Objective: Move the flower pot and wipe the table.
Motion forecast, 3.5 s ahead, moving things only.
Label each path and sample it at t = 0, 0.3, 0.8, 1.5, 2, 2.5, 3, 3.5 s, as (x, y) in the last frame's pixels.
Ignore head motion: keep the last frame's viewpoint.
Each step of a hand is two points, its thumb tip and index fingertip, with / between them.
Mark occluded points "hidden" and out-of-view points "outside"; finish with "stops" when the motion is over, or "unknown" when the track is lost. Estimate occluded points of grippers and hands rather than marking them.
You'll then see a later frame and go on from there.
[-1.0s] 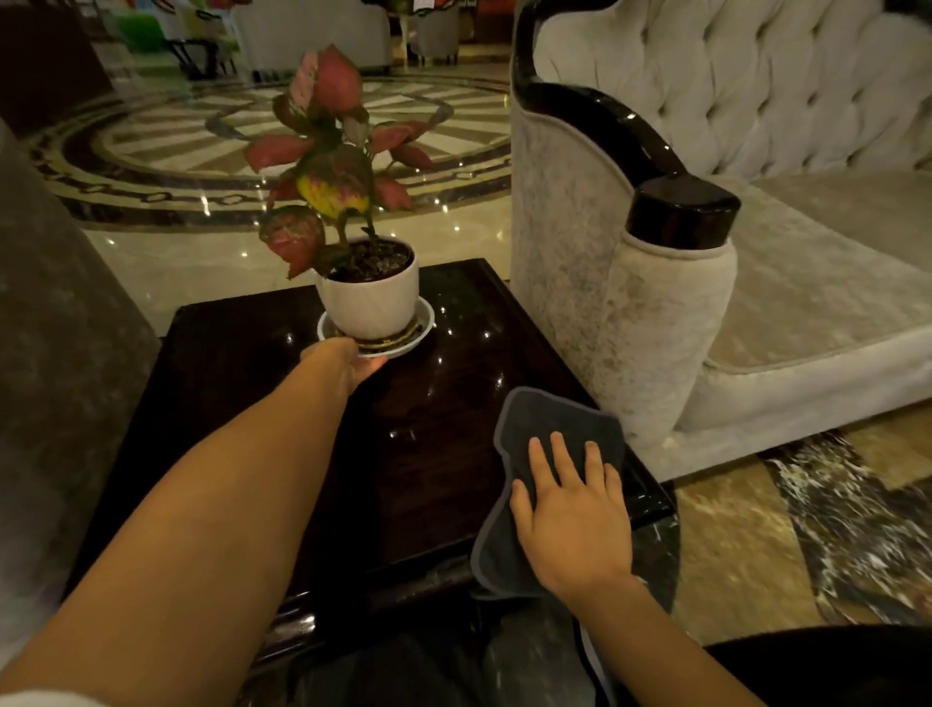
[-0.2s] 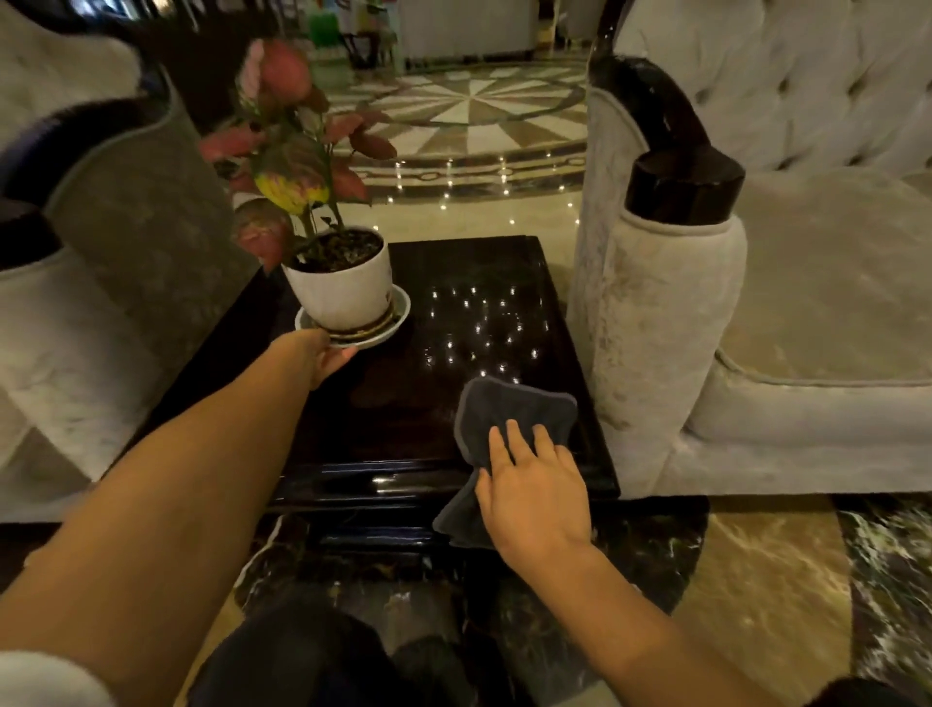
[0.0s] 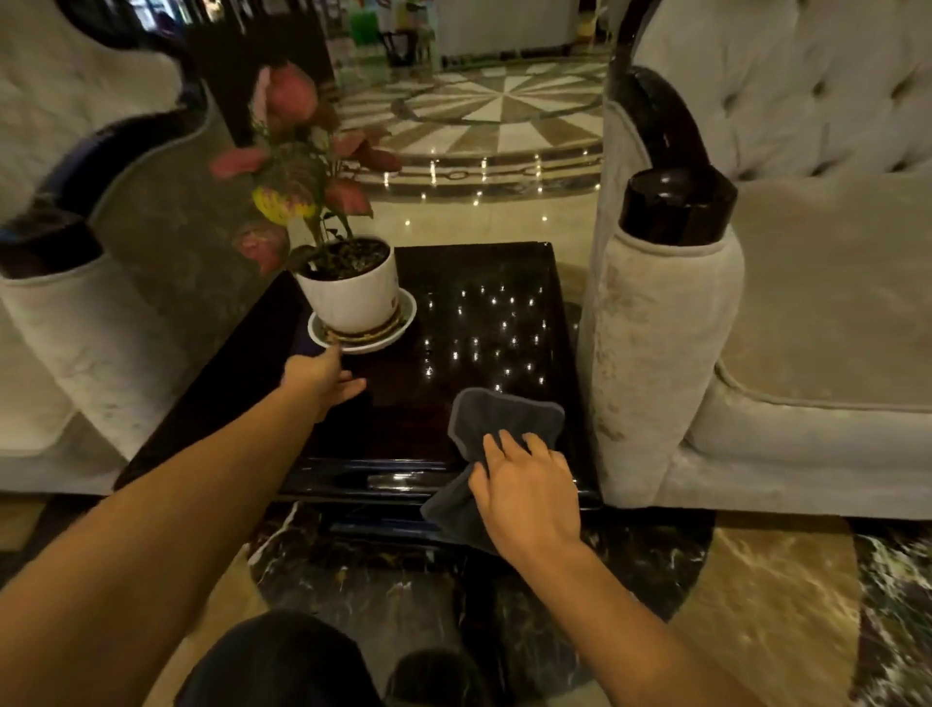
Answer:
dark gray cleaning cloth: (495, 459) (514, 499) hidden hidden hidden (508, 22) (495, 394) (490, 415)
left hand: (350, 348)/(341, 363) (507, 501)/(529, 536) unknown
right hand: (478, 465)/(489, 440) (514, 467)/(515, 514) unknown

